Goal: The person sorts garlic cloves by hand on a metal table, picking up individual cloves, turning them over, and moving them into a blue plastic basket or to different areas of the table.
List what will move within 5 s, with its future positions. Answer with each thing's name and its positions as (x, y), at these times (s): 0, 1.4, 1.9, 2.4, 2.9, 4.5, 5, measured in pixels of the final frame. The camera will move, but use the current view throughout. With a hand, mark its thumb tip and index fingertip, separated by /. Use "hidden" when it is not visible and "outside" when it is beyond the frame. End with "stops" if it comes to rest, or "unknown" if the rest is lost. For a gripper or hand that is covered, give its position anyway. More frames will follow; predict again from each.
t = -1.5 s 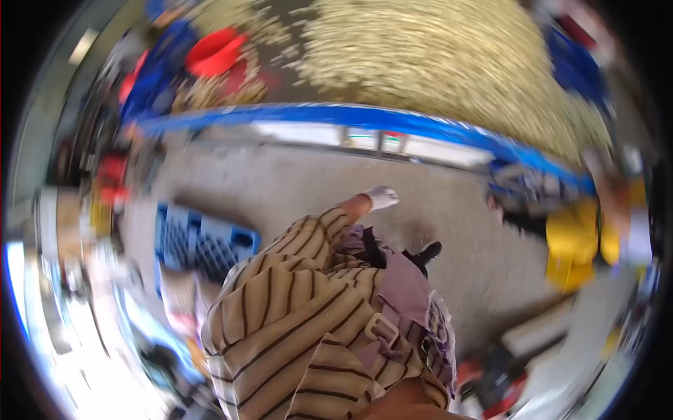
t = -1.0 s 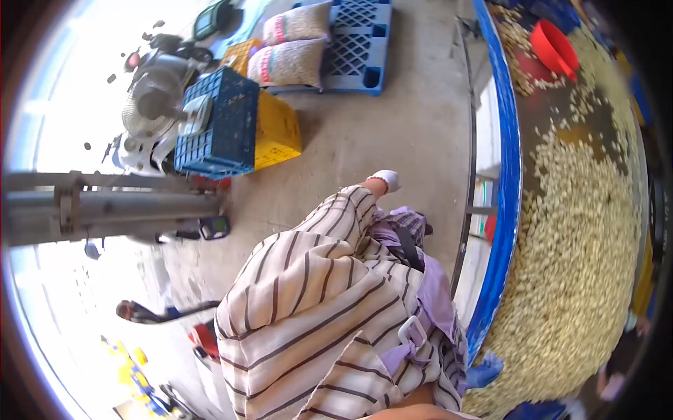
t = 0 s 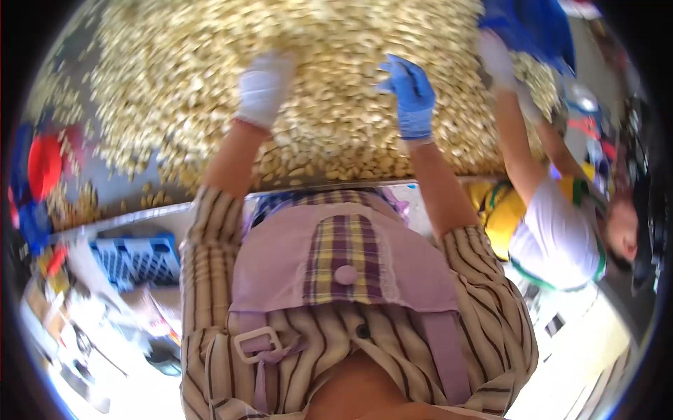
left hand: (285, 68)/(287, 60) (504, 98)/(496, 55) (474, 103)/(462, 96) (513, 146)/(506, 140) (448, 61)/(446, 53) (461, 114)/(462, 106) unknown
right hand: (398, 70)/(391, 59) (437, 100)/(426, 86) (513, 107)/(508, 94) (543, 106)/(542, 77) (525, 84)/(518, 78) (464, 110)/(465, 98) unknown

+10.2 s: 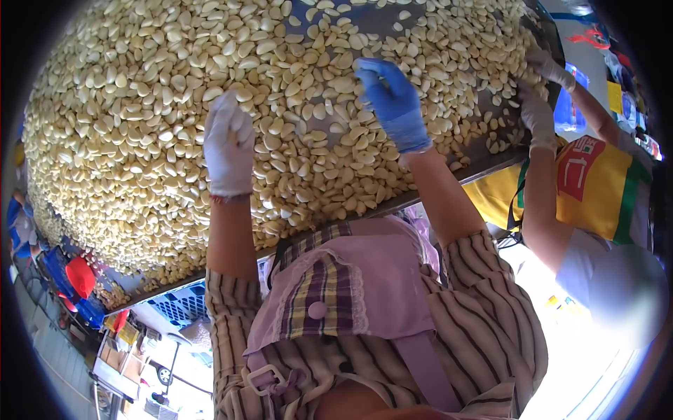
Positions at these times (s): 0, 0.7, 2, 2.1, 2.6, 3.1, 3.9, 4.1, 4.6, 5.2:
peeled garlic clove: hidden hidden hidden hidden hidden hidden hidden hidden (307, 222) (303, 303)
left hand: (228, 107)/(233, 100) (291, 96)/(279, 88) (219, 171)/(210, 161) (249, 162)/(243, 151) (315, 143)/(313, 134) (226, 287)/(229, 282) (261, 179)/(263, 170) (261, 206)/(260, 194) (294, 225)/(296, 216) (268, 310)/(271, 305)
right hand: (368, 75)/(365, 67) (348, 67)/(344, 54) (335, 110)/(329, 88) (357, 98)/(351, 78) (335, 131)/(334, 119) (357, 106)/(351, 92) (370, 131)/(366, 115) (326, 184)/(320, 173) (327, 221)/(316, 197) (308, 297)/(297, 297)

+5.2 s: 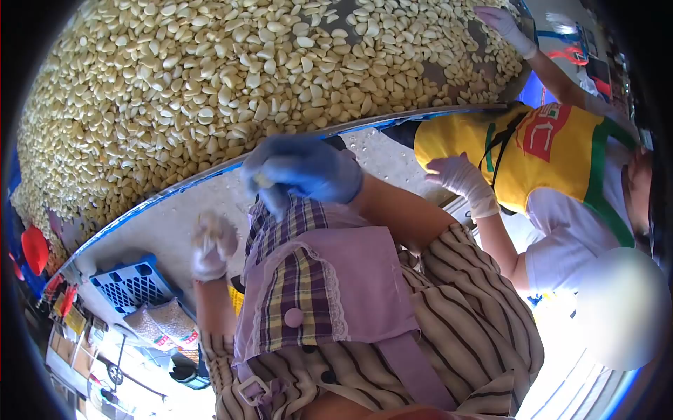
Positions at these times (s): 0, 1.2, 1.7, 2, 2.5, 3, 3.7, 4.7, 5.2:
left hand: (211, 229)/(216, 228) (364, 91)/(369, 64) (308, 82)/(294, 69) (214, 86)/(197, 89) (269, 81)/(245, 74) (230, 77)/(222, 74) (242, 51)/(236, 50) (265, 15)/(248, 3) (257, 34)/(255, 41)
right hand: (273, 170)/(257, 170) (414, 1)/outside (348, 39)/(337, 32) (354, 40)/(345, 32) (383, 32)/(370, 24) (279, 26)/(264, 22) (252, 31)/(246, 60) outside (265, 45)/(262, 43)

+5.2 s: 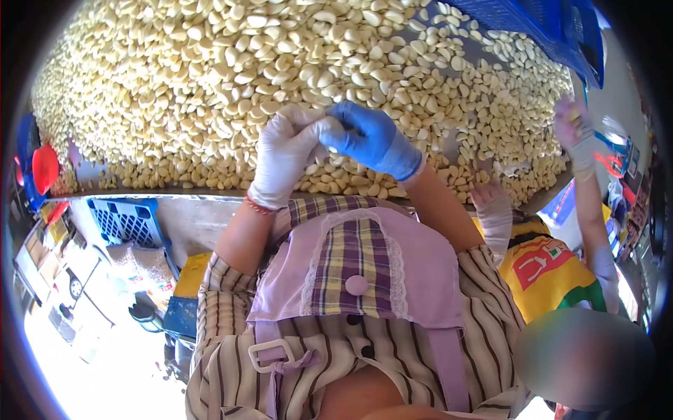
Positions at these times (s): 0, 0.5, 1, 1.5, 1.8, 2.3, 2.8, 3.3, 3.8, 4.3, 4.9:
peeled garlic clove: hidden hidden hidden (380, 98) (346, 115) hidden hidden hidden hidden hidden hidden
left hand: (320, 121)/(316, 123) (199, 249)/(191, 238) (339, 9)/(334, 3) (367, 104)/(366, 99) (346, 127)/(345, 124) (278, 222)/(269, 230) (218, 165)/(203, 156) (312, 130)/(304, 122) (292, 132)/(286, 102) (356, 158)/(340, 156) (407, 95)/(407, 71)
right hand: (324, 138)/(321, 122) (359, 95)/(363, 84) (405, 49)/(401, 58) (399, 72)/(373, 76) (348, 98)/(346, 103) (337, 139)/(342, 110) outside/(385, 2) (404, 57)/(396, 62) (444, 38)/(407, 35) unknown

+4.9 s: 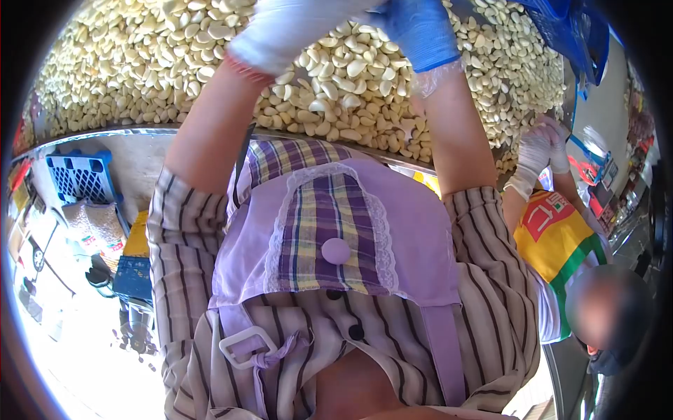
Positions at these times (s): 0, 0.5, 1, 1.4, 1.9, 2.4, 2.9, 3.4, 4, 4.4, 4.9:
left hand: outside (333, 102)/(309, 91) (324, 84)/(319, 77) (325, 85)/(319, 82) (152, 213)/(142, 211) (237, 97)/(234, 70) (372, 119)/(386, 98) (390, 97)/(401, 80) outside outside outside

